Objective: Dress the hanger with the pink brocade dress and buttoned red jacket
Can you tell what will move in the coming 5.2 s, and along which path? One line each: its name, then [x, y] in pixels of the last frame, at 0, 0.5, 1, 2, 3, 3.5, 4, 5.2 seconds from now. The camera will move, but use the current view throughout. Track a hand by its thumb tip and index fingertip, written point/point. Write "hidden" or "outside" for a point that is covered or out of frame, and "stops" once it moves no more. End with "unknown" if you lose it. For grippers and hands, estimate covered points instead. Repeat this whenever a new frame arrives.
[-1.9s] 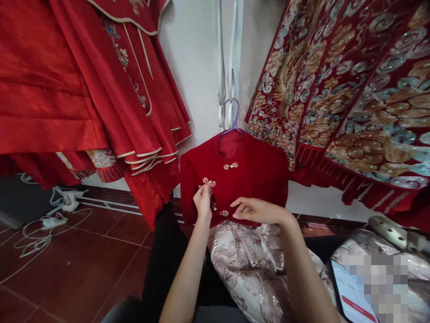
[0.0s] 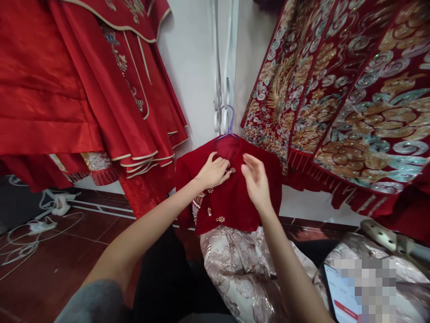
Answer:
red buttoned jacket: [232, 186] [225, 155] [226, 156] [186, 209] stops
pink brocade dress: [242, 269] [242, 269] [242, 269] [234, 241] [238, 243] [237, 243] [235, 241] [235, 240]
left hand: [232, 172]/[231, 171] [207, 168]/[188, 173] [198, 158]/[192, 163] [185, 150]/[182, 161] [200, 157]/[201, 163] [200, 158]/[201, 164] [190, 164]/[191, 164] [192, 154]/[193, 149]
right hand: [245, 166]/[247, 152] [238, 172]/[257, 163] [251, 158]/[266, 155] [272, 157]/[267, 158] [294, 183]/[294, 183] [292, 166]/[288, 167] [262, 150]/[262, 152] [270, 158]/[271, 151]

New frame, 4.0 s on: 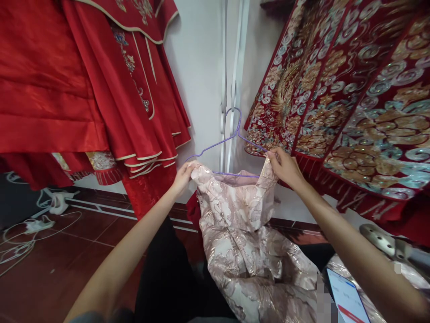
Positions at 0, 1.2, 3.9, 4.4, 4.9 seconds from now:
red buttoned jacket: [193, 208] [193, 208] [237, 182] [279, 195] [245, 169]
pink brocade dress: [242, 244] [240, 242] [247, 269] stops
left hand: [195, 165]/[196, 165] [198, 156]/[198, 150] [207, 179]/[207, 176] [197, 173]/[193, 173] [192, 159]/[192, 159]
right hand: [268, 153]/[268, 155] [276, 161]/[277, 154] unknown

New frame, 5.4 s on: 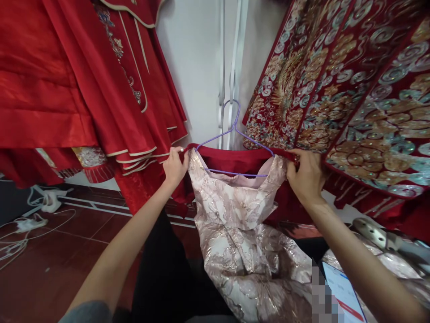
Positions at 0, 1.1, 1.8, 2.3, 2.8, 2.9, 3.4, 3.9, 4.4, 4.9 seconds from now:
red buttoned jacket: [236, 161] [242, 180] [238, 183] [237, 186] [237, 186] [237, 186] [236, 179] [238, 179] [234, 183] [234, 181]
left hand: [186, 154]/[183, 149] [226, 179]/[229, 167] [223, 179]/[224, 175] [228, 179]/[227, 177] [228, 178]/[229, 178] [227, 177]/[228, 179] [232, 180]/[232, 176] [229, 184]/[230, 179] [200, 189]/[199, 186] [203, 188]/[200, 182]
right hand: [293, 162]/[288, 152] [235, 185]/[237, 176] [231, 176]/[229, 172] [233, 175]/[230, 172] [232, 176]/[232, 173] [232, 177]/[233, 173] [230, 202]/[238, 172] [246, 206]/[242, 195] [219, 209]/[215, 198] [210, 190]/[208, 185]

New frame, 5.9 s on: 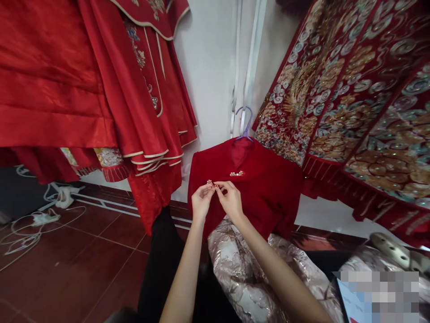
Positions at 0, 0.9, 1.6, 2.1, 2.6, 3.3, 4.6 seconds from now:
left hand: [214, 190]/[212, 185] [204, 200]/[206, 197] [211, 219]/[210, 210] [219, 217]/[218, 213] [217, 211]/[215, 210] [219, 216]/[217, 211] [214, 215]/[215, 212]
right hand: [218, 188]/[215, 185] [239, 197]/[233, 195] [235, 218]/[236, 212] [222, 224]/[223, 216] [222, 213]/[219, 210] stops

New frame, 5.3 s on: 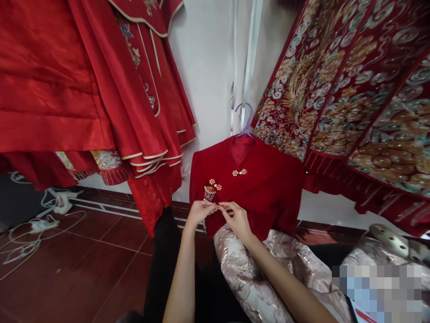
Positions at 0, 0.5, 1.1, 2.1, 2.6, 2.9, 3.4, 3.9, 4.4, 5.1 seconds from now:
left hand: [217, 206]/[217, 207] [220, 211]/[218, 208] [219, 212]/[219, 209] [223, 212]/[217, 210] [223, 213]/[217, 211] [220, 199]/[219, 199] [214, 187]/[217, 188] [217, 188]/[219, 187] [220, 181]/[216, 179] [247, 178]/[248, 177]
right hand: [224, 208]/[219, 204] [223, 209]/[220, 206] [223, 209]/[220, 206] [230, 212]/[223, 208] [225, 215]/[223, 210] [230, 219]/[229, 214] [237, 221]/[238, 216] [236, 220]/[237, 216] [254, 228]/[253, 223] [266, 193]/[267, 189]

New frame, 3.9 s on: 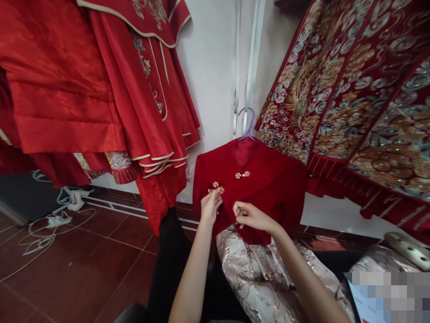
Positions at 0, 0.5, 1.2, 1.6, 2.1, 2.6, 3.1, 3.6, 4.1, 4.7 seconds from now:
red buttoned jacket: [249, 188] [249, 189] [250, 190] [251, 192] [247, 160] [246, 160] [249, 171] [205, 216] stops
pink brocade dress: [257, 273] [257, 273] [257, 273] [257, 273] [257, 273] [257, 273] [257, 247] [254, 245] [259, 246] [259, 248]
left hand: [219, 189]/[221, 189] [222, 182]/[219, 180] [248, 180]/[249, 179] [231, 175]/[233, 175] [214, 156]/[212, 161] [207, 159]/[209, 162] [206, 160]/[208, 162] [201, 157]/[201, 161] [219, 167]/[223, 170] [217, 161]/[218, 166]
right hand: [237, 221]/[238, 216] [254, 228]/[253, 223] [266, 195]/[268, 191] [231, 166]/[245, 162] [271, 165]/[287, 161] [270, 164]/[292, 161] [285, 164]/[287, 172] [304, 164]/[305, 165] [302, 199]/[304, 200] [327, 184]/[329, 187]

